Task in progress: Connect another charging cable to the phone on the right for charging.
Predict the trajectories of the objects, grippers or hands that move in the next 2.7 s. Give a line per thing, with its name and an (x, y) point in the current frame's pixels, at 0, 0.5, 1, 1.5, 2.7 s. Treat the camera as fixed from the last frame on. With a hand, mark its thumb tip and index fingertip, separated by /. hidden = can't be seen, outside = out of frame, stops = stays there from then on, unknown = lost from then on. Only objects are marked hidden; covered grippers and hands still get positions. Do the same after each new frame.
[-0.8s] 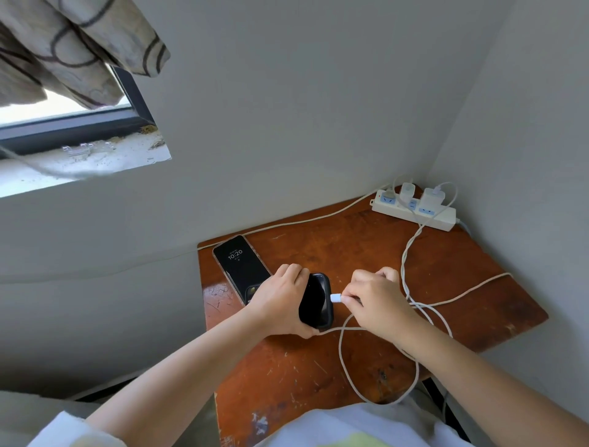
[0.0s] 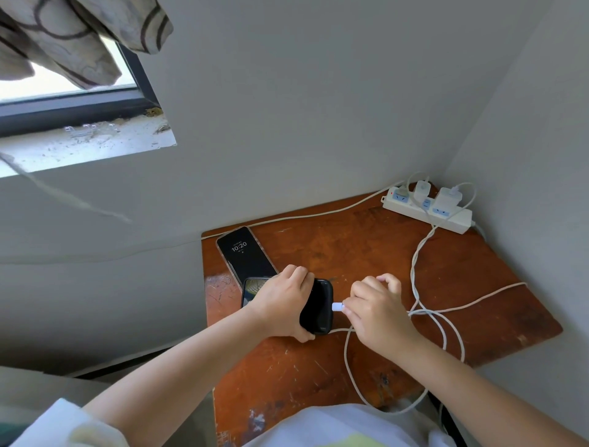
smartphone in black case: (287, 305) (286, 305) (296, 279) (316, 244) (313, 245)
white charging cable: (339, 307) (337, 308) (344, 300) (336, 280) (334, 282)
left hand: (320, 331)/(316, 268) (318, 331)/(317, 269) (317, 311)/(331, 262) (308, 270)/(341, 250) (325, 305)/(304, 277)
right hand: (356, 314)/(355, 317) (349, 320)/(350, 320) (348, 319)/(351, 314) (351, 298)/(347, 287) (355, 291)/(361, 269)

